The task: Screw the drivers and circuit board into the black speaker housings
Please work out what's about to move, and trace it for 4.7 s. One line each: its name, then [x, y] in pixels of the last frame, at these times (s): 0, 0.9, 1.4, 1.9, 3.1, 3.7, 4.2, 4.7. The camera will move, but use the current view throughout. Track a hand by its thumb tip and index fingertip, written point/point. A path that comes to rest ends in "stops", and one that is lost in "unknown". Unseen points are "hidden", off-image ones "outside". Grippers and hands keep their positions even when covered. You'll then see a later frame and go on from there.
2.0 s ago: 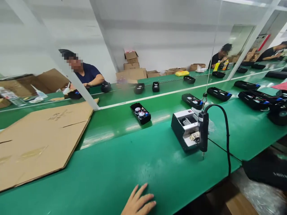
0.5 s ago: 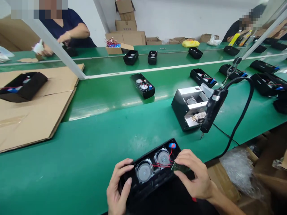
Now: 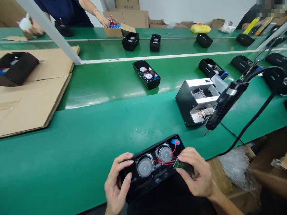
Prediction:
black speaker housing with drivers and circuit board: [152, 166] [150, 161] [150, 160] [162, 158] [165, 159] [165, 162] [166, 151] [173, 151]
black corded electric screwdriver: [226, 105] [226, 105] [226, 105] [226, 105] [226, 105] [226, 105] [223, 105] outside
left hand: [129, 170]/[132, 165] [126, 162]/[128, 153] [126, 161]/[127, 152] [146, 178]/[129, 171] [144, 167]/[142, 162] [147, 169]/[144, 167] [159, 162]/[149, 160] [169, 163]/[161, 166]
right hand: [180, 167]/[178, 161] [166, 199]/[168, 166] [164, 204]/[165, 166] [181, 164]/[167, 145] [181, 149]/[166, 146] [180, 151]/[168, 150] [227, 101]/[228, 97] unknown

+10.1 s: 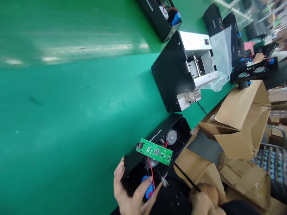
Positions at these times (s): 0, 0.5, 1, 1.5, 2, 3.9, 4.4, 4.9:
black speaker housing with drivers and circuit board: hidden [154, 143] [152, 133] [151, 131] [146, 159] [211, 105] [221, 95] [221, 95]
black corded electric screwdriver: hidden outside [230, 95] [226, 93] stops

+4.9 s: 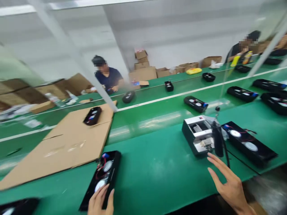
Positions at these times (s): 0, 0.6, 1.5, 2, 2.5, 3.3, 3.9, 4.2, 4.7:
black speaker housing with drivers and circuit board: [114, 178] [129, 181] [176, 171] [178, 174] [177, 177] [174, 163] [175, 163] [175, 163] [177, 161]
right hand: [213, 170]/[210, 160] [167, 209]/[167, 175] [178, 184]/[175, 180] [186, 184]/[180, 188] [185, 192]/[180, 189] [173, 174]/[168, 166] [174, 173]/[167, 165] [174, 174]/[167, 166] [175, 171]/[168, 165]

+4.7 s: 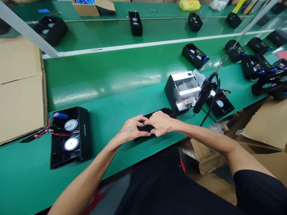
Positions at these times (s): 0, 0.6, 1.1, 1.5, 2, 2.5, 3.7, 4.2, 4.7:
black speaker housing with drivers and circuit board: [155, 122] [152, 123] [153, 123] [153, 123] [155, 131] stops
black corded electric screwdriver: [203, 96] [203, 96] [203, 96] [203, 96] [203, 96] [204, 94] [209, 104] [231, 94] [212, 102]
left hand: [151, 135]/[147, 134] [150, 133]/[144, 132] [150, 130]/[146, 127] [151, 131]/[147, 130] [152, 144]/[154, 142] [151, 143]/[151, 143] [152, 142]/[152, 140] stops
right hand: [152, 131]/[145, 127] [151, 131]/[146, 125] [150, 130]/[146, 124] [150, 131]/[146, 126] [155, 142]/[153, 142] [194, 101]/[209, 92] [217, 103]/[199, 99] [215, 88]/[216, 88] [193, 103]/[196, 98]

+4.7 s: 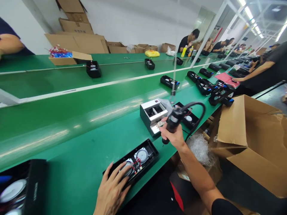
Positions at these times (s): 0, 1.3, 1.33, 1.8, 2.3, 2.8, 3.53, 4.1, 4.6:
black corded electric screwdriver: [172, 124] hidden hidden [169, 164] [175, 111] [179, 140] [143, 169] [137, 191] [187, 140]
left hand: [131, 178]/[132, 179] [132, 179]/[133, 179] [132, 179]/[133, 179] [131, 177]/[132, 179] [134, 174]/[133, 176] [136, 175]/[134, 176] [134, 175]/[138, 169] unknown

